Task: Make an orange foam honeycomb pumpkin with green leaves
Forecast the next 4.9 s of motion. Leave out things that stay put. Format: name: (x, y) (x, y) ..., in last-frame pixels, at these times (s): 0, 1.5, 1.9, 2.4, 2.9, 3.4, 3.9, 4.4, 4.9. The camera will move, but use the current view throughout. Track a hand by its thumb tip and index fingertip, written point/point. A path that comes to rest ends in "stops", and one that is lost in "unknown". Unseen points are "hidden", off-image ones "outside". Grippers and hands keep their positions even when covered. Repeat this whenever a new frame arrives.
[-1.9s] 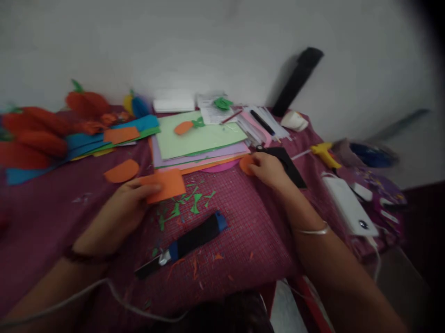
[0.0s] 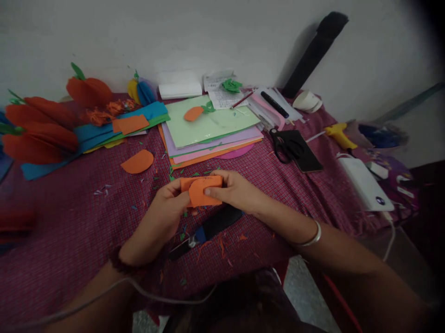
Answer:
folded orange foam piece: (197, 186) (204, 179) stops
left hand: (202, 192)/(202, 183) (196, 187)/(194, 192) (196, 189)/(192, 195) (199, 190)/(192, 198) (199, 191)/(190, 197) (201, 192)/(191, 197) (200, 191)/(190, 181) (200, 191)/(189, 163) (200, 191)/(188, 174)
right hand: (202, 193)/(211, 189) (214, 170)/(223, 183) stops

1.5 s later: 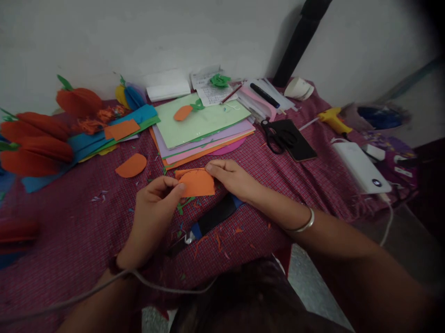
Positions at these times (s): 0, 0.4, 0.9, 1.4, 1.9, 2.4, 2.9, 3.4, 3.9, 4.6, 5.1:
folded orange foam piece: (193, 177) (195, 178) (194, 178) (195, 179) (196, 179) (195, 178) (194, 178) (194, 179) (191, 177) (188, 178) (188, 189)
orange half-round template: (197, 184) (197, 186) (198, 185) (198, 185) (199, 186) (196, 186) (197, 185) (197, 186) (193, 185) (191, 185) (191, 195)
left hand: (187, 185)/(185, 191) (187, 187)/(183, 194) (190, 188)/(183, 196) (190, 189)/(182, 195) (192, 189)/(182, 196) (191, 189)/(179, 180) (191, 189)/(177, 163) (190, 189)/(177, 173) (187, 188)/(176, 170) (185, 188)/(172, 170) (198, 193)/(196, 186)
right hand: (202, 167)/(212, 179) (204, 167)/(214, 179) (204, 167)/(216, 178) (205, 167)/(216, 178) (205, 166)/(216, 178) (204, 167)/(214, 179) (205, 166)/(213, 179) (204, 167)/(215, 179) (196, 174)/(206, 186) (194, 190)/(193, 183) (197, 198)/(194, 194)

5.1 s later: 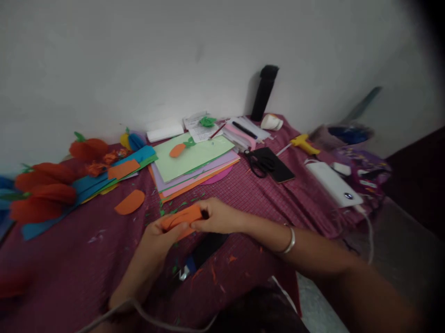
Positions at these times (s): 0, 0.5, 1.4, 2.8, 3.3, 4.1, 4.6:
folded orange foam piece: (182, 220) (174, 225) (155, 221) (144, 222) (146, 223) (146, 223) (157, 226)
orange half-round template: (185, 226) (174, 229) (156, 226) (146, 226) (147, 227) (148, 228) (158, 229)
black scissors: (257, 162) (257, 162) (224, 181) (188, 214) (188, 215) (190, 217) (193, 218)
left hand: (191, 223)/(190, 216) (186, 227)/(179, 226) (162, 219)/(163, 214) (151, 220)/(152, 216) (151, 220)/(153, 216) (152, 222)/(154, 217) (162, 223)/(165, 220)
right hand: (191, 227)/(188, 224) (217, 182)/(216, 181) (225, 197)/(220, 173) (196, 222)/(182, 220) (194, 233)/(180, 218) (196, 234)/(182, 222) (204, 240)/(185, 220)

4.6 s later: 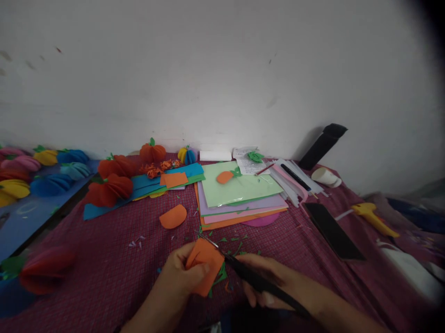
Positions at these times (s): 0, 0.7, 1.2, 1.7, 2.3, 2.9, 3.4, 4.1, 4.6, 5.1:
folded orange foam piece: (206, 263) (204, 263) (204, 267) (203, 269) (208, 272) (207, 271) (207, 267) (206, 269) (204, 271) (209, 278)
orange half-round template: (207, 269) (206, 272) (205, 274) (203, 278) (209, 280) (207, 279) (207, 275) (206, 278) (205, 280) (211, 288)
black scissors: (247, 272) (245, 270) (248, 272) (250, 274) (253, 278) (251, 278) (248, 276) (250, 275) (249, 276) (250, 280)
left hand: (215, 264)/(213, 258) (214, 264)/(213, 255) (214, 269)/(215, 259) (210, 277)/(213, 267) (216, 278)/(219, 268) (215, 278)/(217, 267) (214, 275)/(217, 265) (212, 280)/(216, 265) (209, 283)/(216, 275) (218, 290)/(223, 280)
right hand: (263, 316)/(230, 266) (262, 303)/(231, 273) (266, 307)/(234, 275) (267, 305)/(235, 272) (276, 322)/(234, 272) (275, 322)/(235, 273) (265, 309)/(235, 273) (263, 309)/(238, 273) (267, 306)/(238, 277) (264, 318)/(237, 277)

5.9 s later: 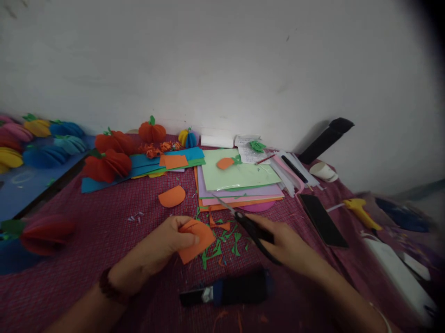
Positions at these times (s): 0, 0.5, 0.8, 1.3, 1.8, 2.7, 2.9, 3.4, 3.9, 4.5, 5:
folded orange foam piece: (195, 238) (207, 264) (211, 234) (188, 225) (181, 224) outside outside outside outside outside outside
orange half-round template: (197, 243) (205, 272) (211, 241) (191, 233) (186, 232) outside outside outside outside outside outside
black scissors: (246, 223) (236, 226) (236, 226) (233, 228) (234, 227) outside outside outside outside outside outside
left hand: (202, 244)/(204, 240) (212, 274)/(212, 271) (213, 239)/(213, 232) (206, 226)/(199, 218) (198, 221)/(191, 214) outside outside outside/(191, 331) outside/(189, 328) outside outside/(206, 322)
right hand: (253, 241)/(240, 217) (220, 270)/(221, 262) (216, 249)/(216, 242) (226, 239)/(223, 233) (252, 239)/(235, 219) unknown

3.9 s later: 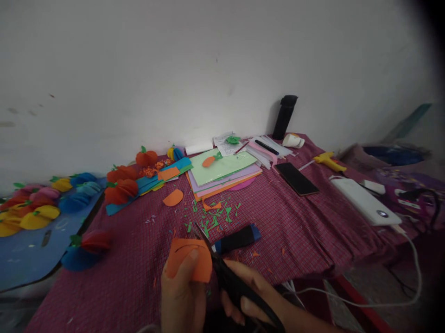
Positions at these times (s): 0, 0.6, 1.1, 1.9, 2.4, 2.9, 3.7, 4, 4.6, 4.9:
folded orange foam piece: (188, 255) (191, 254) (190, 252) (195, 248) (208, 250) (207, 250) (211, 256) (210, 258) (211, 257) (214, 254)
orange half-round template: (193, 263) (196, 262) (195, 259) (200, 255) (213, 258) (212, 257) (215, 265) (214, 266) (214, 266) (217, 260)
black scissors: (227, 276) (230, 276) (233, 273) (237, 267) (245, 267) (244, 266) (243, 268) (243, 269) (243, 270) (247, 268)
left hand: (196, 250)/(190, 251) (200, 249)/(195, 251) (201, 246)/(199, 246) (208, 244)/(204, 241) (222, 247)/(219, 244) (219, 246)/(217, 244) (224, 258)/(222, 254) (223, 258)/(222, 255) (220, 262)/(222, 251) (227, 256)/(227, 249)
right hand: (244, 314)/(212, 272) (247, 312)/(215, 275) (240, 310)/(220, 267) (243, 301)/(227, 272) (254, 304)/(232, 262) (248, 297)/(232, 261) (257, 300)/(233, 263) (256, 300)/(233, 268) (260, 306)/(233, 268) (256, 302)/(235, 262)

